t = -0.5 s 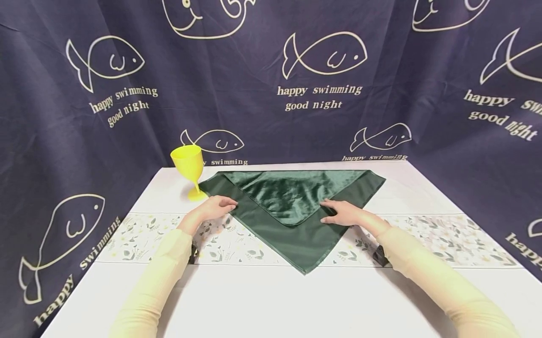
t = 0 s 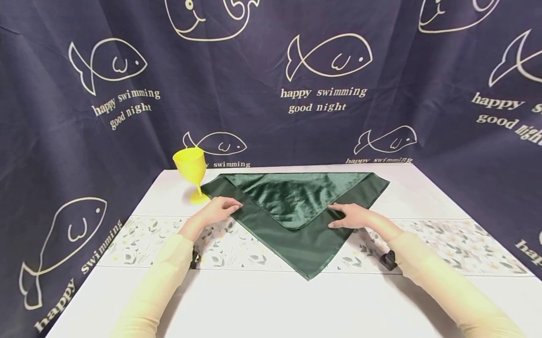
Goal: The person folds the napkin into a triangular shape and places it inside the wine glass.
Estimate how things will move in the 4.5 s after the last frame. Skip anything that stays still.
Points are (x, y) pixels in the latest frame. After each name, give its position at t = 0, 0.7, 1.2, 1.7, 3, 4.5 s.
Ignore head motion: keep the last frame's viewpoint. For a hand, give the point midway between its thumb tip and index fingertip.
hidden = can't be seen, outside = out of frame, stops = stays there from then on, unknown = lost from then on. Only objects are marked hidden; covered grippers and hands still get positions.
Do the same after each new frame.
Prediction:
right hand: (333, 216) (329, 216) (329, 213) (328, 212) (326, 209) (300, 214)

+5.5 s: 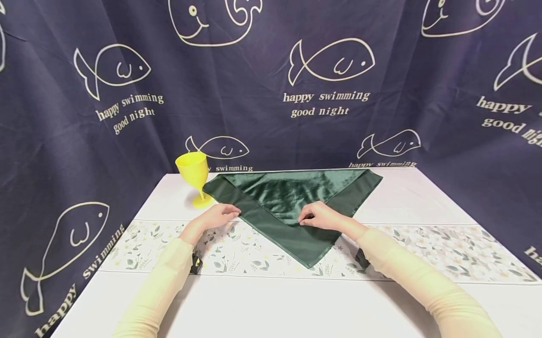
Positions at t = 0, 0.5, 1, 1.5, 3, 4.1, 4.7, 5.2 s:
right hand: (304, 224) (305, 222) (308, 222) (310, 225) (312, 238) (312, 248) (316, 254) (318, 260)

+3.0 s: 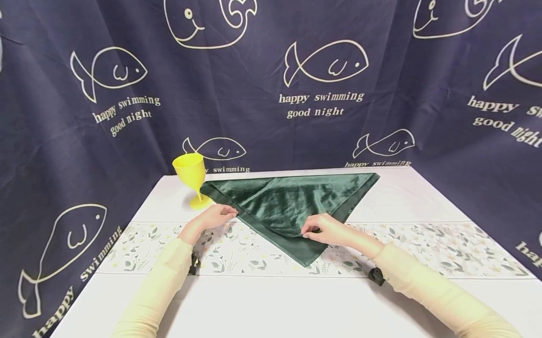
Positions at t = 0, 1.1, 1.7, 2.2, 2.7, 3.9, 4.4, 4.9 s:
right hand: (308, 237) (309, 247) (312, 253) (315, 258) (316, 258) (320, 234) (320, 230) (319, 227)

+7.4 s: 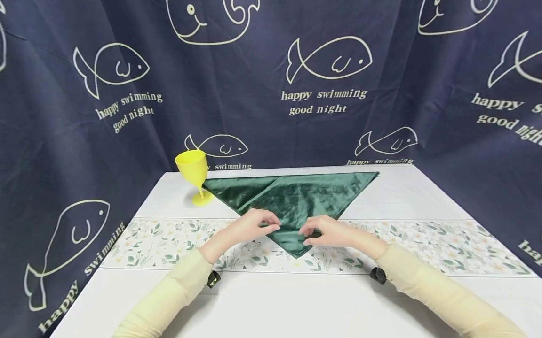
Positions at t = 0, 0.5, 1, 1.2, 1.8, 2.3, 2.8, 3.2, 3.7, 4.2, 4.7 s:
left hand: (284, 228) (289, 237) (292, 243) stops

